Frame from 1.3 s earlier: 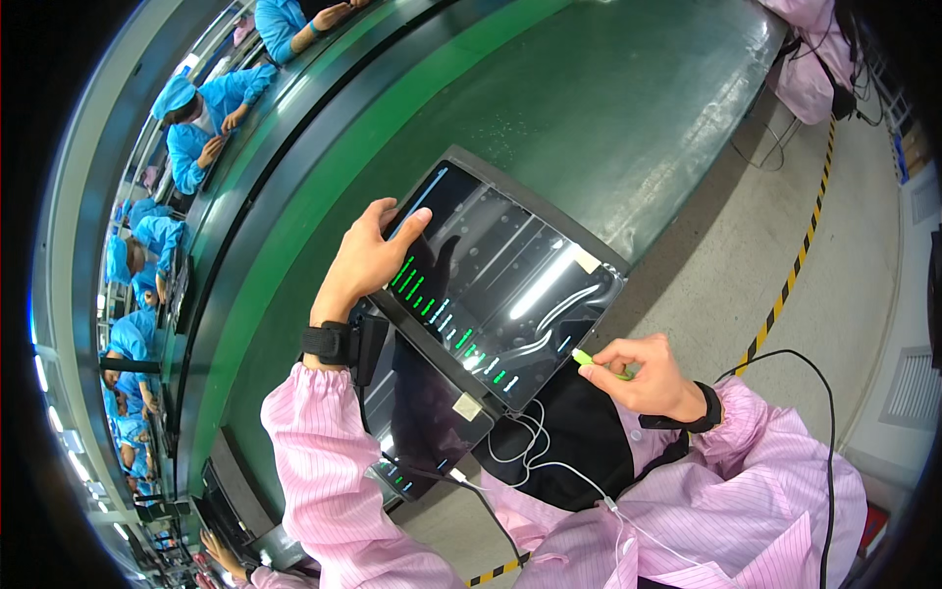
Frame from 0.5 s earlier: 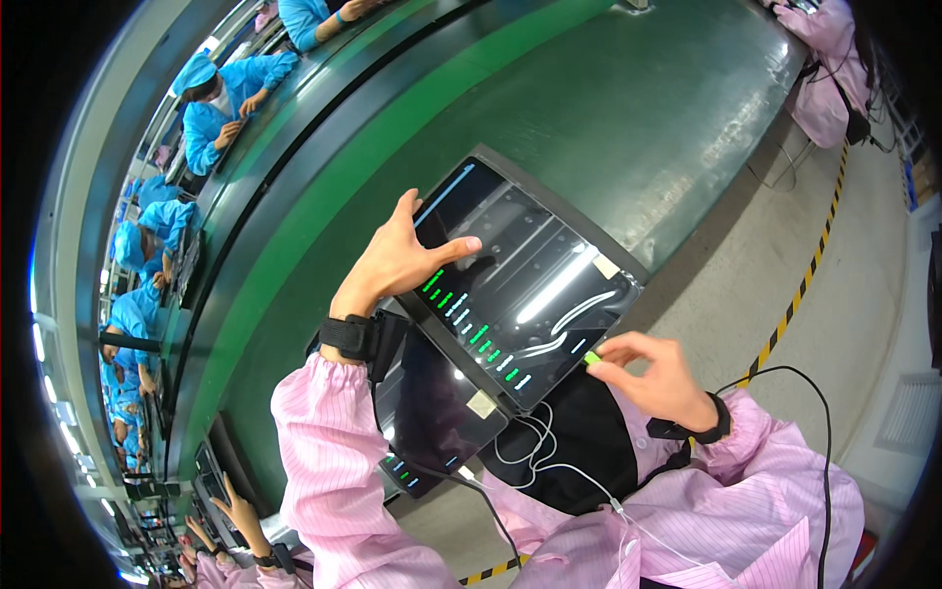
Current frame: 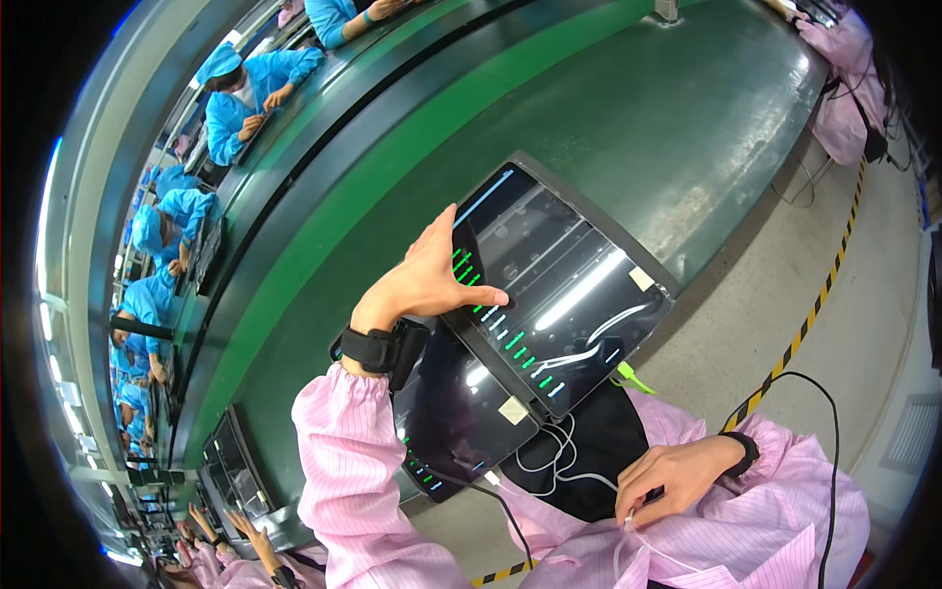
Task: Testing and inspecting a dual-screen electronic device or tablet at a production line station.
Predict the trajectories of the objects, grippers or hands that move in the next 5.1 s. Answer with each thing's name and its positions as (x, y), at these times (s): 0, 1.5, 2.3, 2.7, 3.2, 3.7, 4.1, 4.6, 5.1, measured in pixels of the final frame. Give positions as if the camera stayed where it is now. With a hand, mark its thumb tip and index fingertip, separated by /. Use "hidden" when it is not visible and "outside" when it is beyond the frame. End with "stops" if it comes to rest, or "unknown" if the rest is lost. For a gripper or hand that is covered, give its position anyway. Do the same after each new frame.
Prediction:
black tablet on foam tray: (556, 287) (548, 284) (548, 284) (544, 280) (536, 278) stops
black tablet on foam tray: (456, 412) (428, 382) (430, 381) (426, 377) (416, 370) (419, 369) stops
white wired earphones: (589, 479) (560, 488) (534, 478) stops
left hand: (501, 302)/(448, 212) (484, 504)/(362, 455) (489, 489)/(373, 451) (483, 487)/(378, 454) (435, 463)/(367, 434) (415, 461)/(369, 424) (415, 464)/(368, 425) (380, 422)/(362, 398) (376, 430)/(367, 403)
right hand: (636, 527)/(614, 525) (572, 491)/(555, 491) (705, 243)/(695, 235) (678, 225)/(632, 233) (681, 223)/(633, 243) (683, 223)/(642, 244) (684, 226)/(643, 248) stops

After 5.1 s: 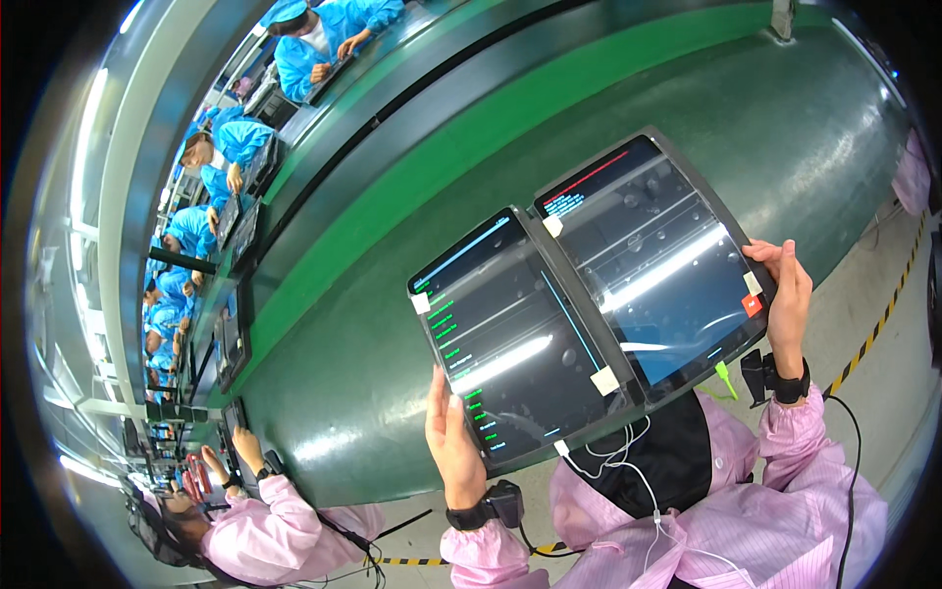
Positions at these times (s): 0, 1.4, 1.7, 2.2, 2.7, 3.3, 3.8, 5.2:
short green cable: (723, 373) (723, 373) (723, 373) (723, 373) (723, 373) (714, 369) (720, 371) (566, 444)
white wired earphones: (627, 467) (627, 467) (627, 467) (616, 483) (582, 512) (715, 433) (716, 425) (522, 481)
left hand: (453, 396)/(444, 365) (469, 405)/(447, 375) (475, 408)/(447, 372) (509, 451)/(443, 397) (543, 440)/(452, 407) (703, 384)/(627, 355) (698, 374)/(605, 364) (412, 377)/(410, 356)
right hand: (790, 243)/(755, 257) (786, 242)/(751, 256) (792, 241)/(762, 256) (575, 467)/(582, 454) (571, 527)/(586, 524) (718, 378)/(736, 398) (722, 389)/(738, 408) (577, 463)/(598, 468)

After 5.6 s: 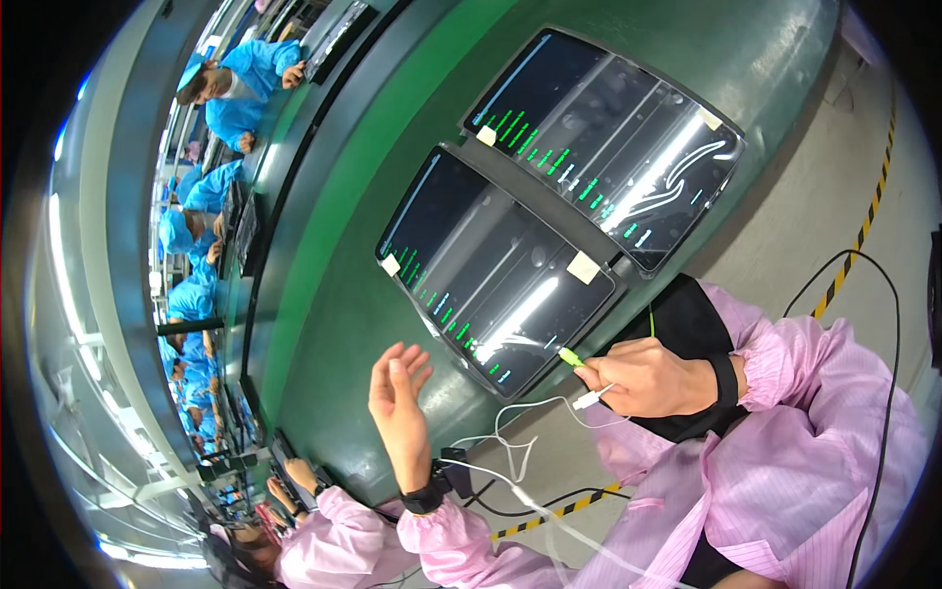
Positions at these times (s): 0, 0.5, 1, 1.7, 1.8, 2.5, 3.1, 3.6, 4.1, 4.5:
short green cable: (571, 358) (575, 358) (575, 360) (570, 363) (569, 364) (573, 361) (577, 359) (597, 376) stops
white wired earphones: (537, 415) (516, 411) (526, 418) (596, 413) (595, 414) (597, 394) (621, 383) (674, 352) stops
left hand: (396, 360)/(400, 343) (380, 274)/(373, 257) (394, 343)/(398, 315) (448, 524)/(459, 499) (441, 521)/(444, 502) (372, 207)/(377, 204) (381, 194)/(379, 194) (494, 72)/(466, 86) (501, 76)/(473, 88) (515, 79)/(467, 84)
right hand: (595, 381)/(606, 379) (593, 378)/(624, 383) (593, 377)/(627, 381) (587, 382)/(616, 385) (586, 384)/(616, 387) (596, 382)/(617, 379) (622, 366)/(632, 349) (719, 249)/(712, 262) (708, 247)/(708, 265) (700, 243)/(702, 267)

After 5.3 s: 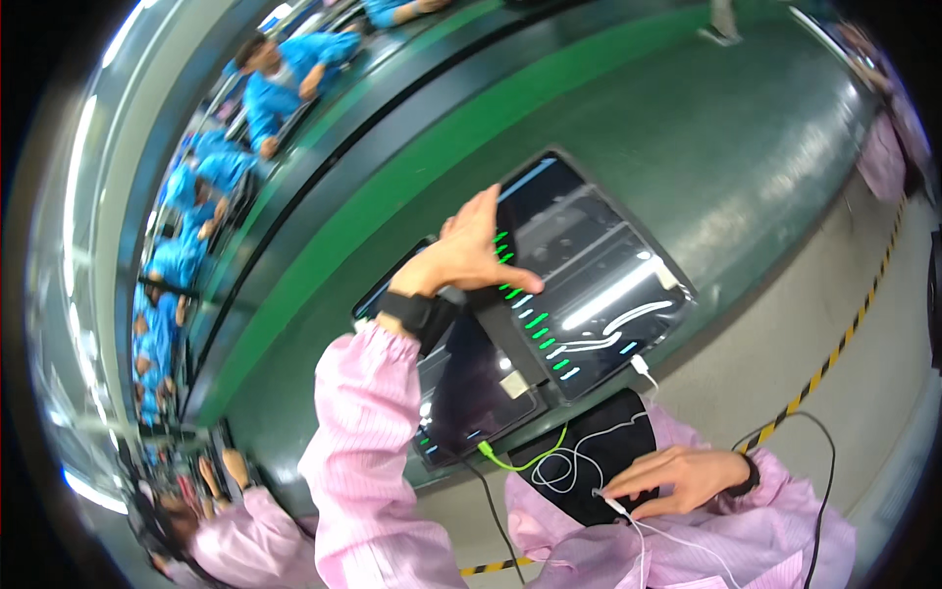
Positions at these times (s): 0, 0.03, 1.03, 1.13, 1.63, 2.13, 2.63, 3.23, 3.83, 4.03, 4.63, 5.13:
black tablet on foam tray: (589, 272) (585, 268) (566, 270) (566, 270) (566, 270) (566, 270) (567, 274) (572, 281) (569, 274) (563, 274) (556, 276) (556, 276)
black tablet on foam tray: (464, 368) (464, 368) (464, 368) (464, 368) (442, 354) (444, 349) (437, 355) (444, 353) stops
white wired earphones: (589, 471) (587, 471) (573, 477) (572, 475) (568, 480) (574, 463) stops
left hand: (528, 284)/(483, 188) (534, 279)/(486, 184) (381, 380)/(377, 364) (378, 390)/(384, 369) (456, 450)/(401, 401) (451, 447)/(398, 401) (420, 449)/(394, 408) (447, 480)/(386, 412) (447, 470)/(392, 411) stops
right hand: (633, 511)/(606, 494) (631, 515)/(605, 501) (583, 521)/(550, 507) (581, 512)/(551, 499) (565, 504)/(541, 497) (714, 273)/(708, 252) (664, 294)/(667, 255) (658, 375)/(666, 273) (652, 355)/(670, 271) (648, 350)/(667, 282) (594, 371)/(618, 342) (561, 365)/(580, 327)

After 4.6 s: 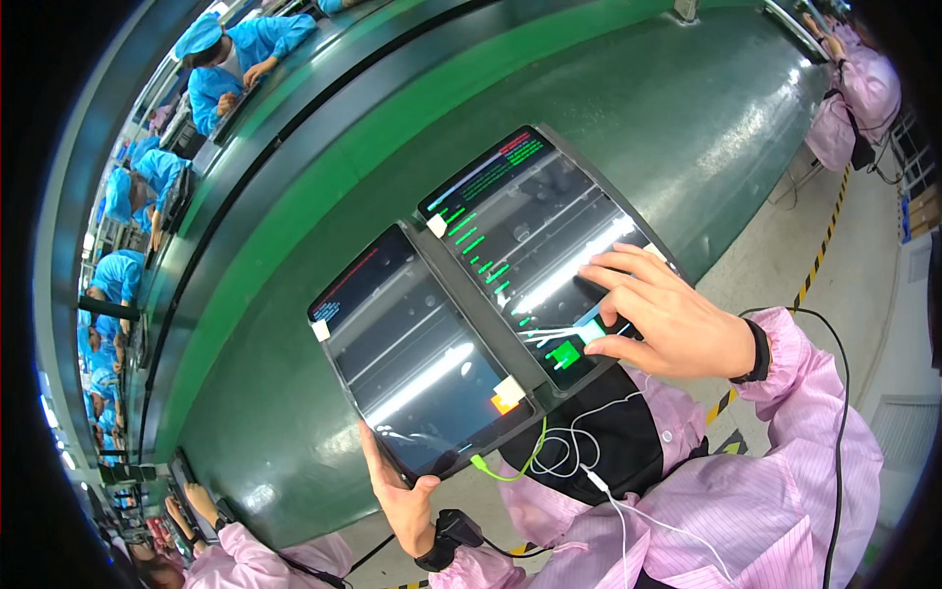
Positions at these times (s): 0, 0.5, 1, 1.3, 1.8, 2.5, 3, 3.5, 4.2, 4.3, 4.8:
black tablet on foam tray: (542, 253) (542, 253) (542, 253) (553, 248) (556, 243) (561, 239) (560, 239) (556, 244) stops
left hand: (442, 480)/(367, 422) (442, 478)/(367, 422) (436, 475)/(368, 421) (419, 457)/(343, 450) (588, 371)/(517, 338) (590, 372)/(518, 334) (595, 381)/(536, 342) (588, 358)/(507, 333) (549, 362)/(485, 330) (552, 363)/(488, 329) (618, 359)/(509, 325)
right hand: (598, 352)/(621, 318) (560, 349)/(575, 306) (673, 257)/(671, 227) (651, 229)/(638, 219) (665, 232)/(644, 232) (667, 233)/(651, 232) (665, 234)/(650, 232) (663, 233)/(650, 233) (664, 230)/(651, 229) (665, 228)/(652, 230) (691, 315)/(684, 327)

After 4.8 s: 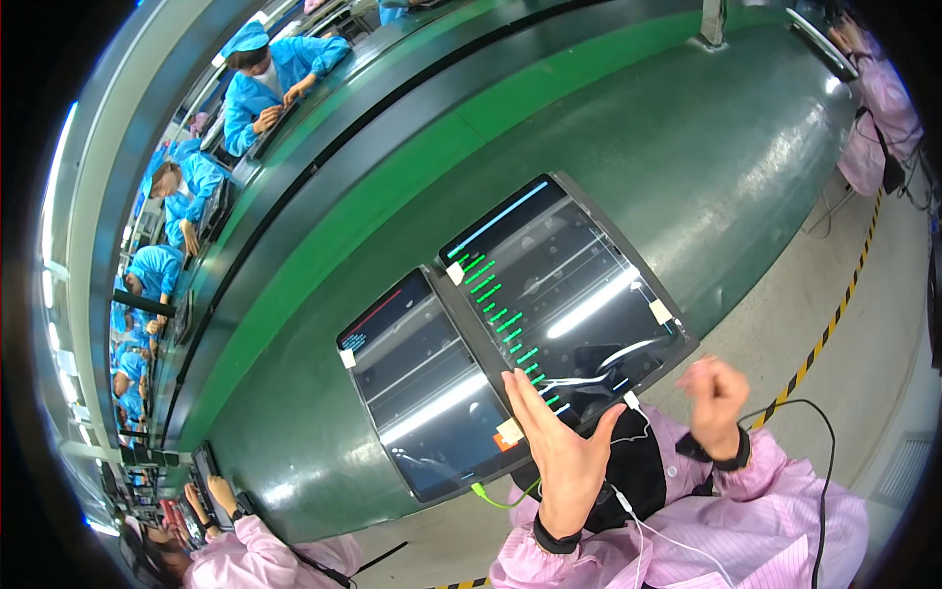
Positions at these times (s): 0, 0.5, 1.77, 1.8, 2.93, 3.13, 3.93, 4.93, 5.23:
black tablet on foam tray: (424, 383) (424, 383) (442, 381) (442, 381) (454, 371) stops
short green cable: (495, 502) (495, 502) (480, 491) (483, 491) (544, 476) (521, 487) hidden (496, 477) (500, 482)
white wired earphones: (618, 486) (628, 447) (505, 508) (507, 508) (536, 504) (527, 511) hidden (509, 484) (526, 505)
left hand: (618, 406)/(514, 371) (622, 397)/(529, 366) (469, 480)/(398, 457) (470, 480)/(399, 457) (481, 478)/(411, 455) (390, 458)/(349, 433) (351, 311)/(337, 300) (335, 319)/(343, 305) (328, 325)/(345, 310)
right hand: (693, 368)/(686, 379) (637, 404)/(630, 418) (500, 501)/(515, 499) (502, 501)/(516, 498) (560, 491)/(587, 501) (547, 491)/(572, 497) unknown

